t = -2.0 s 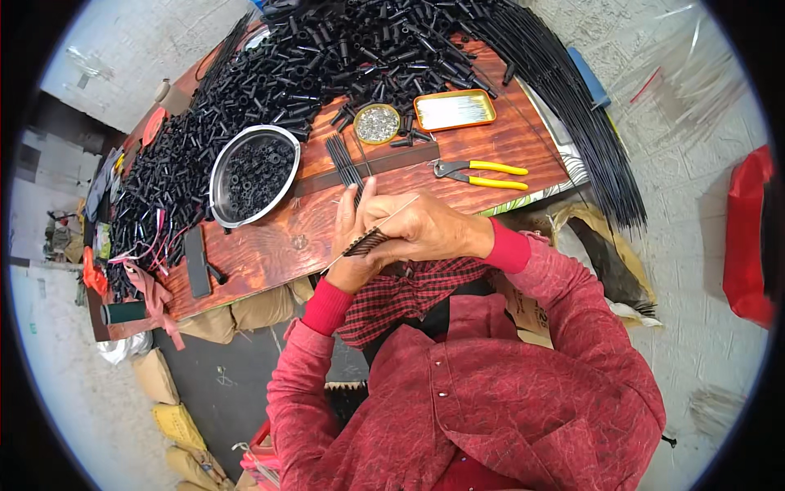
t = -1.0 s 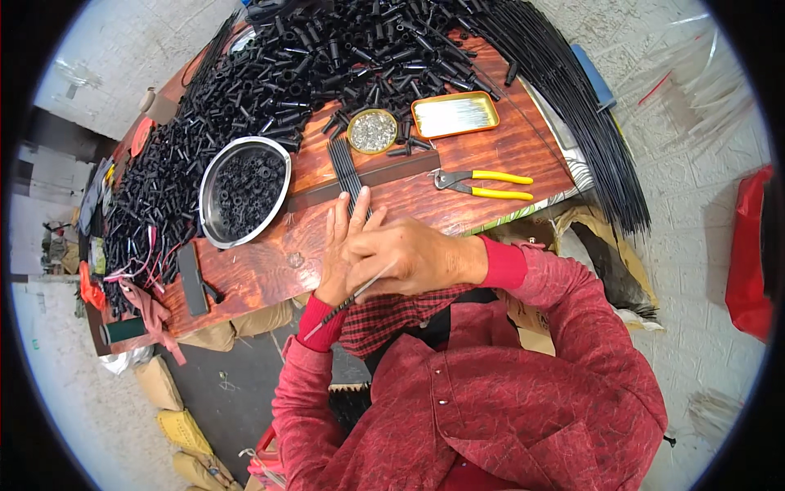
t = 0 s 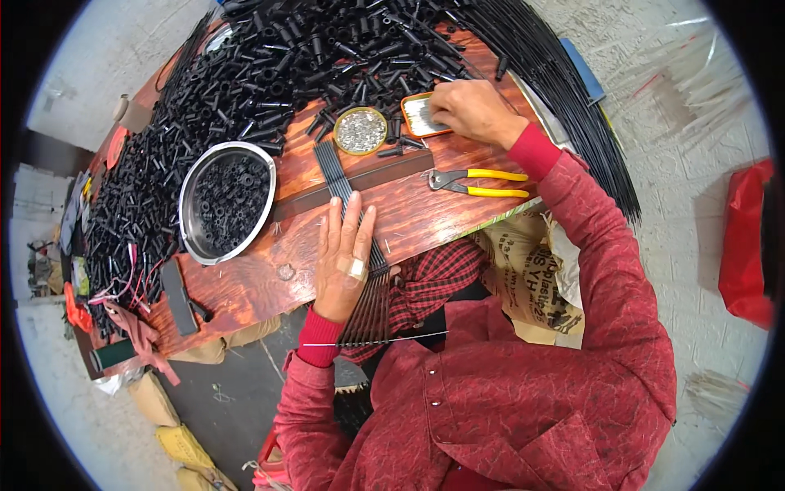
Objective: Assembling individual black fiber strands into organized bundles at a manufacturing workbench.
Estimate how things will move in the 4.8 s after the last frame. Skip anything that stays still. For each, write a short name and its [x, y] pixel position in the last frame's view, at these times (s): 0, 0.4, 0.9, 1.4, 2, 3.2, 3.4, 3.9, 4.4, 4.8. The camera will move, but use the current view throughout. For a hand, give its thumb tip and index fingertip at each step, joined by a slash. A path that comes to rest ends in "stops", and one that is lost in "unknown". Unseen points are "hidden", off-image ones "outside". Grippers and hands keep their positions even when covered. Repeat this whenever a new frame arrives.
bundle of thin black ribs: [372, 252] [373, 252] [378, 262] [376, 256] [373, 248] [388, 215] [400, 236] [379, 253] [377, 257] [399, 313]
thin silver wire: hidden [406, 109] [337, 138] [332, 141] hidden hidden hidden [329, 135] [325, 139] [358, 220]
left hand: [391, 262]/[369, 208] [378, 251]/[373, 208] [374, 255]/[372, 209] unknown
right hand: [437, 115]/[440, 112] [400, 105]/[398, 102] [345, 133]/[340, 130] [337, 135]/[335, 132] [342, 127]/[332, 126] [362, 106]/[350, 104] [370, 103]/[354, 103] [343, 129]/[330, 127] [338, 134]/[329, 130] [405, 130]/[393, 123]

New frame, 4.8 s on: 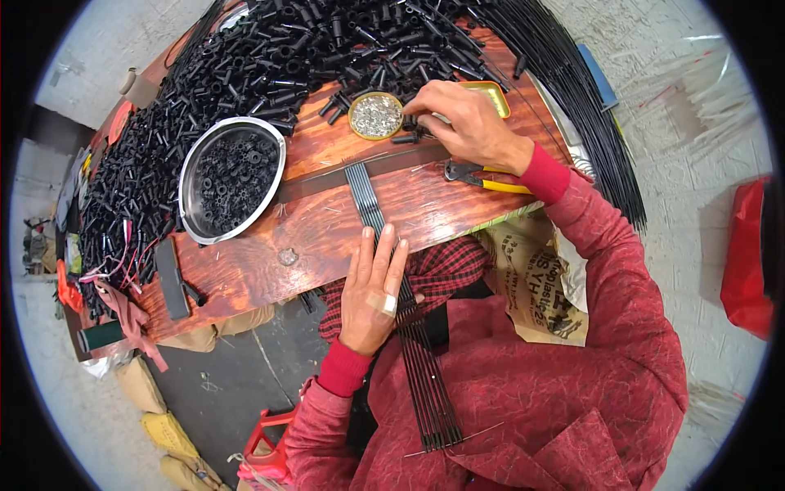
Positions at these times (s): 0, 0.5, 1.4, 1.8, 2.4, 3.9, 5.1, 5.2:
thin silver wire: hidden hidden [449, 97] [427, 105] hidden [359, 163] stops
left hand: [417, 296]/[404, 240] [416, 297]/[404, 244] [414, 293]/[404, 241] [405, 287]/[404, 241] [401, 284]/[404, 241] [405, 283]/[407, 241] [410, 285]/[406, 241] unknown
right hand: [426, 118]/[415, 110] [449, 114]/[449, 110] [449, 81]/[447, 84] [422, 76]/[406, 77] [444, 40]/[428, 39] [377, 146]/[372, 145] [369, 149]/[367, 148] [369, 149]/[367, 147]

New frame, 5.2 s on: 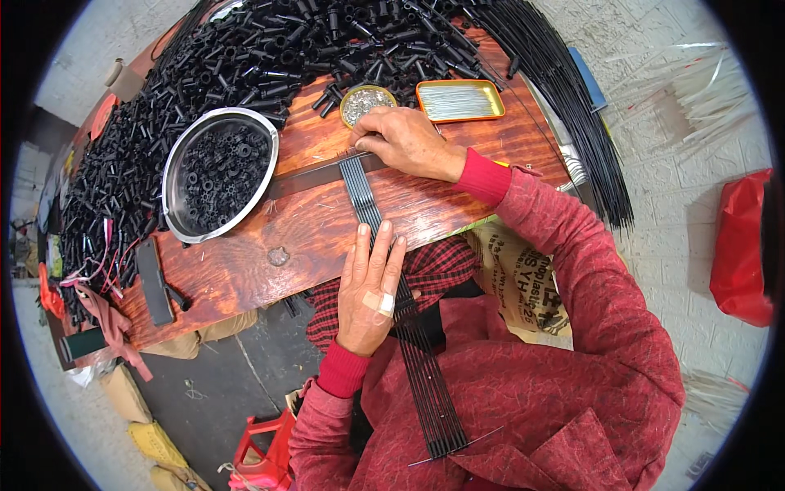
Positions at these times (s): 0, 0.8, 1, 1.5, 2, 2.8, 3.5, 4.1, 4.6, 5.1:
bundle of thin black ribs: [406, 309] [406, 309] [407, 309] [406, 310] [407, 310] [406, 307] [384, 245] [468, 243] [452, 286] [455, 273]
right hand: [363, 143]/[361, 141] [362, 143]/[355, 141] [364, 143]/[353, 142] [366, 143]/[354, 143] [364, 146]/[347, 142] [420, 342]/[394, 346] [417, 337]/[407, 325] [603, 109]/[538, 108] [489, 104]/[473, 122] [482, 123]/[466, 139]

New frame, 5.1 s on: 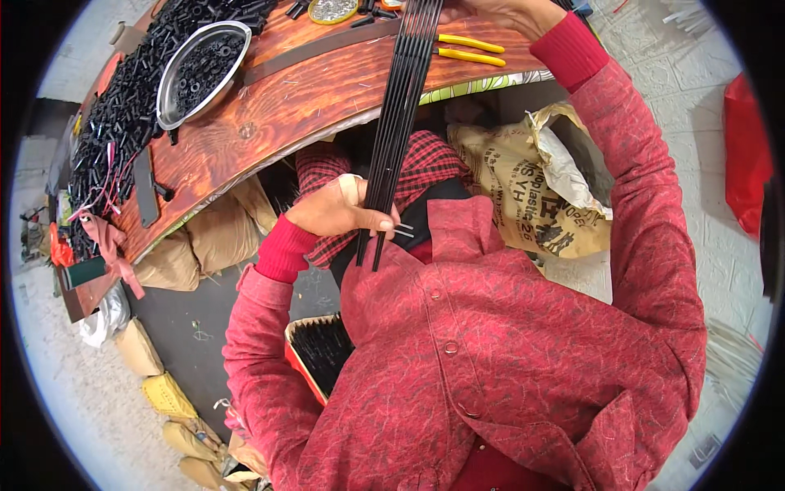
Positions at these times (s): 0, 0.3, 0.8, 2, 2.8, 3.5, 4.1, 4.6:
bundle of thin black ribs: [399, 117] [393, 138] [413, 199] [413, 210] [318, 135] [323, 116] [306, 108] [323, 113]
left hand: [392, 228]/[394, 224] [367, 244]/[373, 242] [368, 272]/[373, 270] [371, 263]/[378, 263] [370, 222]/[359, 177] [317, 72]/[334, 70] [294, 65]/[304, 60] [308, 76]/[322, 67]
right hand: outside [478, 79]/[479, 86] [441, 210]/[434, 188] [429, 213]/[448, 213] [336, 149]/[359, 161] [330, 139]/[323, 134] [310, 140]/[298, 127] [346, 104]/[350, 79]

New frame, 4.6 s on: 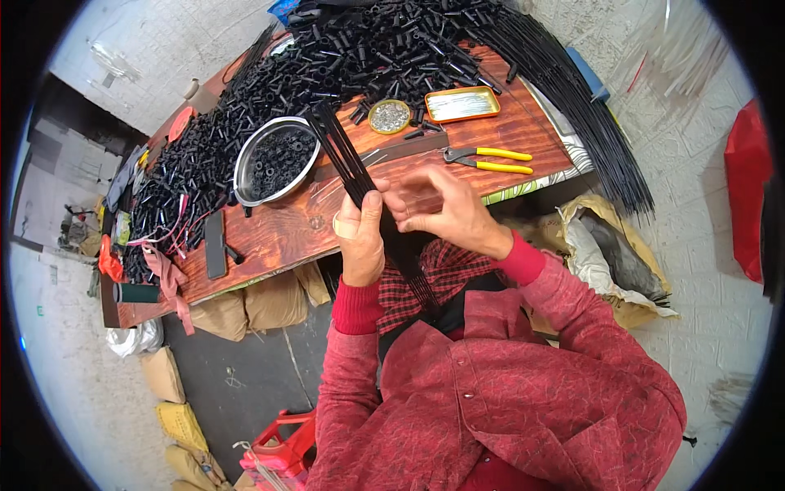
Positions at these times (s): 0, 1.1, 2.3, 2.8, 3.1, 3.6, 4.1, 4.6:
bundle of thin black ribs: [384, 223] [399, 210] [459, 345] [458, 344] [457, 344] [456, 338] stops
left hand: [373, 192]/[383, 183] [355, 187]/[384, 176] [374, 219]/[403, 202] [380, 219]/[400, 206] [378, 224]/[384, 210] [381, 224]/[381, 211] stops
right hand: [402, 218]/[405, 193] [372, 180]/[365, 162] [421, 253]/[409, 262] [413, 252]/[392, 260] [410, 251]/[395, 258] [413, 242]/[400, 249] [409, 241]/[396, 243] [413, 241]/[399, 242]

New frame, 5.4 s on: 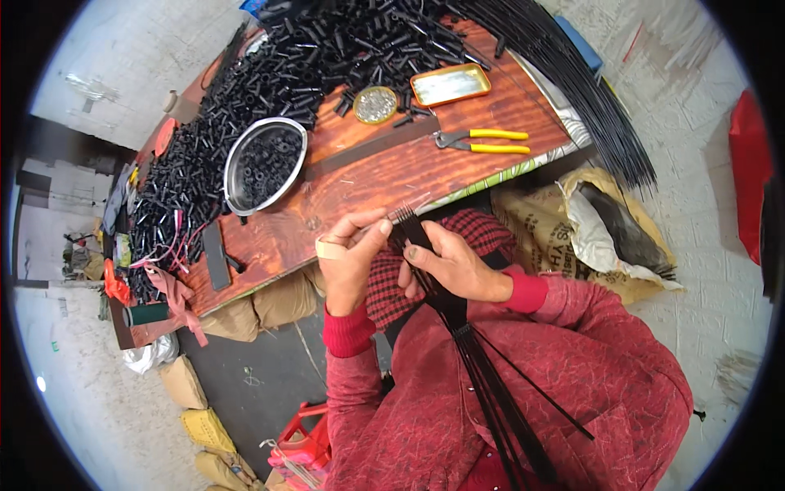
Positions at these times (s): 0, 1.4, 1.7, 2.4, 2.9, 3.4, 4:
bundle of thin black ribs: [460, 331] [452, 291] [456, 289] [463, 303] [465, 304] [469, 304] [469, 310]
black plastic tube piece: hidden hidden hidden [279, 98] hidden hidden [323, 172]
left hand: [385, 227]/[381, 211] [294, 105]/[291, 101] [314, 114]/[306, 103] [276, 94]/[283, 85] [321, 92]/[325, 107] [345, 112]/[333, 109] [350, 171]/[350, 162]
right hand: [409, 247]/[405, 247] [414, 213]/[412, 220] [417, 212]/[413, 218] [423, 218]/[418, 223] [424, 219]/[420, 223] [430, 216]/[427, 224] [432, 225]/[431, 230]

